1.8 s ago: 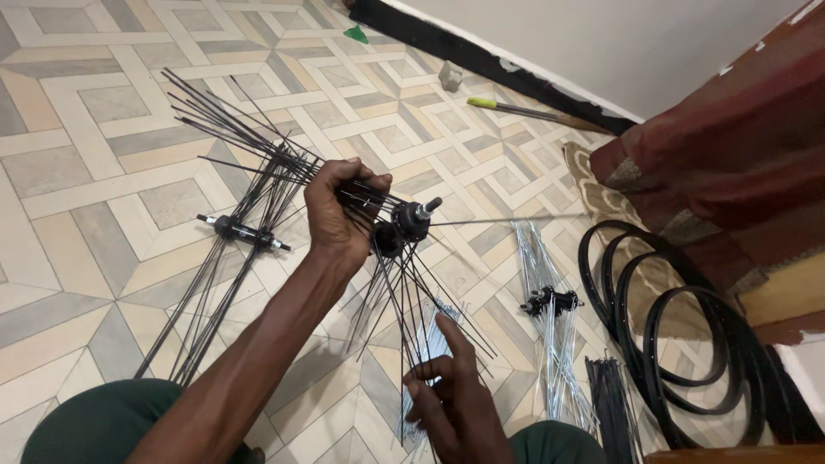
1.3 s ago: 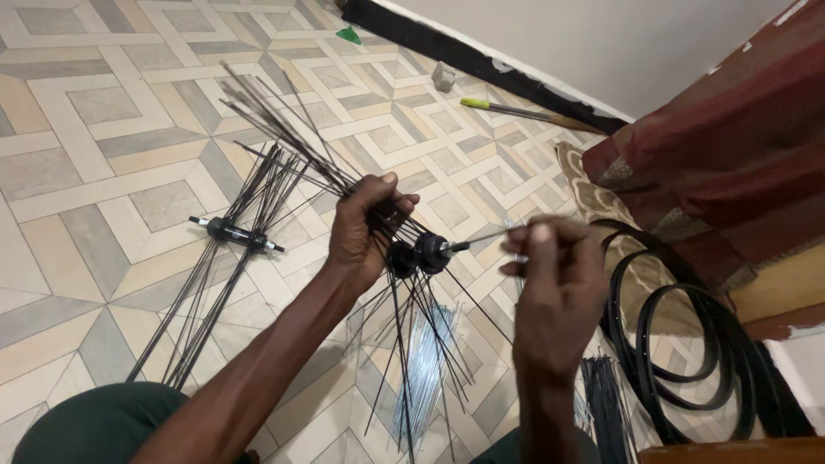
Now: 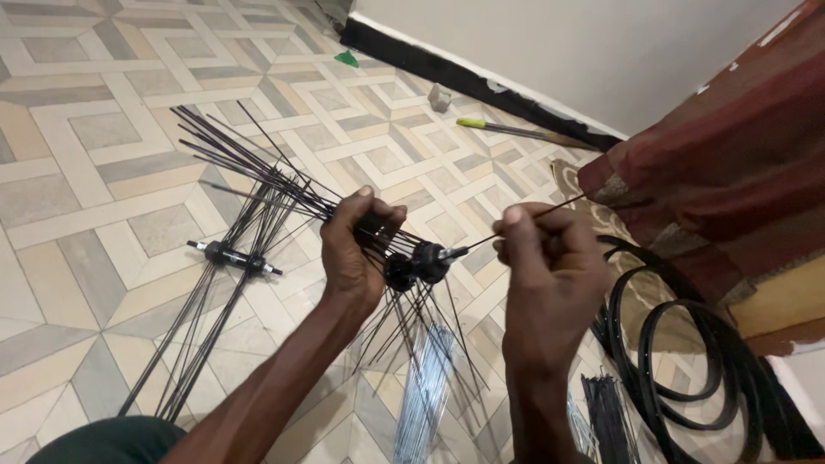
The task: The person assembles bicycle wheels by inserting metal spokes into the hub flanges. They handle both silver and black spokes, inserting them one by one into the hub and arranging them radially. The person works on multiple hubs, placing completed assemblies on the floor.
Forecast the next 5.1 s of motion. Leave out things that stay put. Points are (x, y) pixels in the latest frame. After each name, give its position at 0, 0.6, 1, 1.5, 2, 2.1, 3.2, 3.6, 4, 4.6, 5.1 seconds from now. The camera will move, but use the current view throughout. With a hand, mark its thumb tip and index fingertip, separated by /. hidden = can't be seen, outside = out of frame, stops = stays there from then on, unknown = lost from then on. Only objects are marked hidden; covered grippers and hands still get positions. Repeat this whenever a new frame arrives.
black wheel hub with black spokes: (415, 264) (413, 264) (411, 271) (406, 270) (412, 266) (413, 268) (405, 247) (383, 231) (392, 240) (399, 256) (414, 278)
left hand: (363, 197)/(373, 207) (362, 193)/(367, 206) (355, 189)/(360, 205) (343, 190)/(348, 206) (348, 196)/(356, 205) (344, 197)/(352, 207) (331, 202)/(346, 215) (299, 174)/(320, 191) (299, 172)/(320, 196) (331, 177)/(340, 207) (372, 186)/(379, 204)
right hand: (514, 210)/(511, 219) (466, 267)/(527, 233) (412, 299)/(442, 239) (435, 323)/(447, 292) (413, 325)/(416, 278) (419, 323)/(419, 287) (327, 364)/(328, 369) (332, 420)/(331, 423) (456, 300)/(474, 272) (606, 357)/(516, 333) (567, 275)/(545, 271)

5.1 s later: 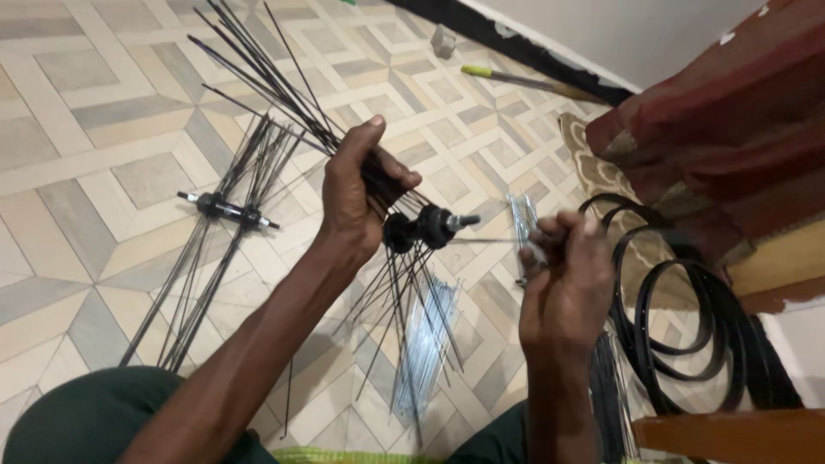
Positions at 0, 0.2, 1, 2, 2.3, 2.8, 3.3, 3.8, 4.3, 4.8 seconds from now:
black wheel hub with black spokes: (418, 228) (426, 232) (417, 229) (383, 222) (380, 224) (397, 236) (408, 241) (385, 224) (409, 242) (388, 215)
left hand: (372, 123)/(379, 145) (374, 128)/(381, 151) (358, 123)/(366, 141) (307, 111)/(315, 154) (306, 113)/(315, 150) (356, 114)/(362, 146) (356, 124)/(365, 156) (342, 110)/(343, 133) (363, 126)/(365, 154) (309, 115)/(323, 134)
right hand: (584, 228)/(560, 223) (506, 205)/(495, 201) (511, 171)/(528, 149) (417, 265)/(415, 245) (400, 278)/(409, 246) (628, 280)/(570, 249) (418, 307)/(439, 265) (506, 369)/(489, 365) (627, 236)/(635, 226) (623, 266)/(611, 248)

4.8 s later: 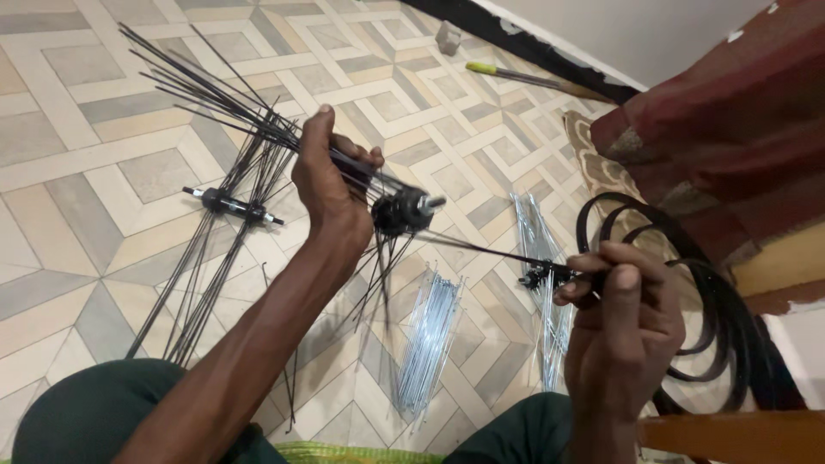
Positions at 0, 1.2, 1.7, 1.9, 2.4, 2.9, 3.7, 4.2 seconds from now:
black wheel hub with black spokes: (400, 211) (423, 233) (401, 225) (414, 219) (457, 221) (414, 196) (362, 170) (396, 214)
left hand: (325, 112)/(337, 131) (356, 132)/(361, 158) (340, 120)/(347, 142) (353, 111)/(357, 133) (425, 149)/(425, 147) (350, 98)/(356, 128) (262, 68)/(275, 99) (321, 107)/(331, 137)
right hand: (630, 267)/(619, 249) (645, 194)/(664, 166) (624, 211)/(625, 197) (647, 189)/(646, 181) (687, 121)/(684, 113) (656, 154)/(658, 138) (506, 348)/(511, 331) (424, 262)/(452, 212)

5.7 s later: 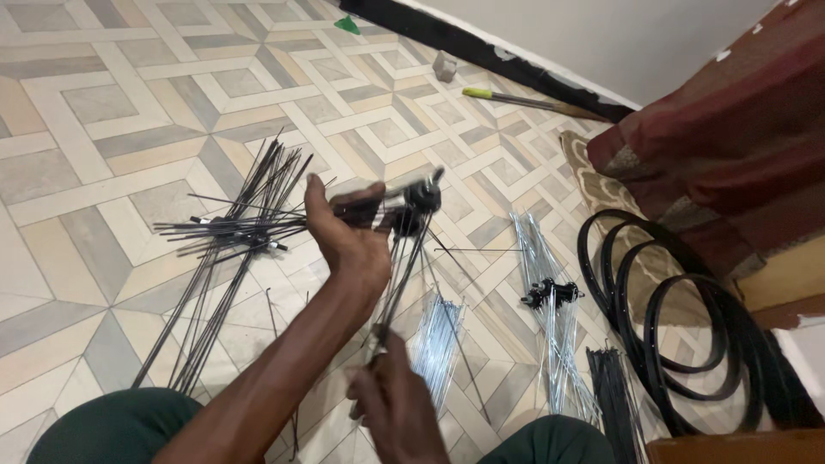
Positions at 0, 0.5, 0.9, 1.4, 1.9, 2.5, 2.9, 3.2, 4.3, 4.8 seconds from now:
black wheel hub with black spokes: (412, 209) (412, 224) (403, 221) (414, 211) (423, 219) (412, 209) (405, 201) (397, 221) (401, 244) (387, 267)
left hand: (305, 184)/(344, 198) (302, 185)/(342, 203) (286, 172)/(330, 195) (319, 153)/(351, 183) (337, 149)/(364, 185) (330, 148)/(353, 181) (303, 131)/(338, 170) (299, 127)/(334, 164) (339, 122)/(346, 158) (359, 127)/(355, 176)
right hand: (358, 369)/(375, 332) (425, 356)/(429, 330) (404, 326)/(423, 289) (558, 339)/(545, 308) (577, 255)/(562, 249) (476, 366)/(473, 327) (647, 272)/(604, 258) (645, 251)/(609, 238) (460, 383)/(461, 358) (363, 340)/(438, 223)

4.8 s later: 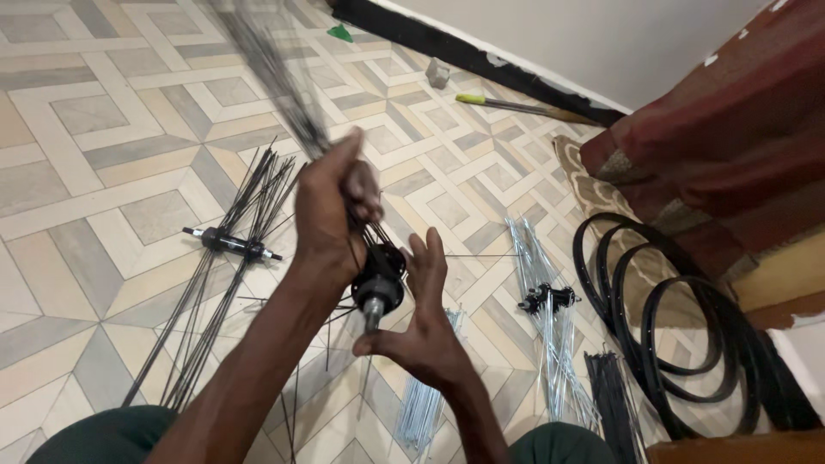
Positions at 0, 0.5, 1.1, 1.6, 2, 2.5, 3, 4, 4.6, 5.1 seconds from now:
black wheel hub with black spokes: (379, 276) (378, 263) (454, 188) (471, 264) (436, 335) (407, 258) (400, 256) (422, 270) (402, 256) (401, 250)
left hand: (349, 135)/(345, 185) (318, 129)/(330, 178) (371, 158)/(381, 184) (481, 215)/(445, 206) (514, 288)/(486, 292) (395, 141)/(403, 185) (380, 147)/(389, 182) (392, 182)/(404, 212) (377, 175)/(382, 196) (369, 164)/(376, 188)
right hand: (356, 350)/(431, 229) (310, 317)/(327, 281) (489, 287)/(502, 258) (591, 260)/(576, 229) (524, 223)/(524, 228) (490, 243)/(501, 203) (413, 316)/(440, 264) (604, 253)/(581, 247) (463, 271)/(503, 214) (411, 349)/(437, 305)

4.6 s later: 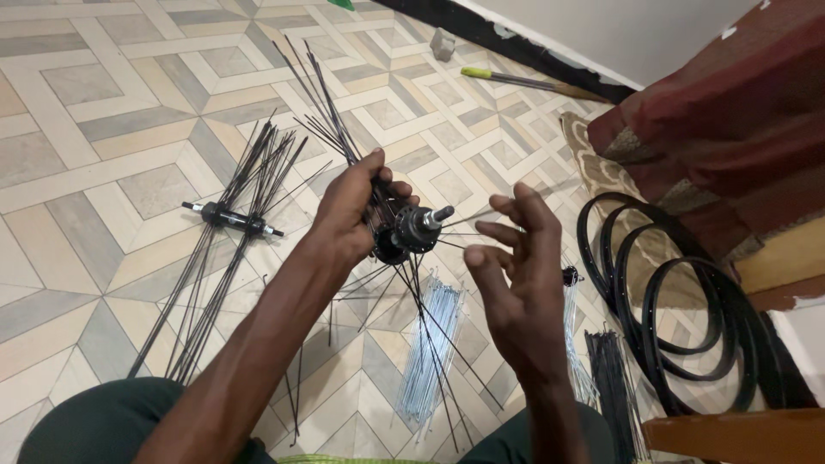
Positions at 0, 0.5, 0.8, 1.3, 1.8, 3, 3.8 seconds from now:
black wheel hub with black spokes: (404, 235) (403, 228) (394, 217) (393, 233) (386, 198) (402, 230) (412, 236)
left hand: (378, 149)/(383, 171) (370, 137)/(377, 163) (319, 96)/(346, 151) (317, 95)/(347, 165) (277, 130)/(322, 158) (330, 138)/(355, 176) (338, 162)/(365, 191)
right hand: (469, 251)/(513, 191) (412, 330)/(440, 285) (411, 384)/(417, 366) (427, 276)/(409, 255) (360, 355)/(341, 331) (619, 310)/(572, 276) (531, 249)/(512, 243)

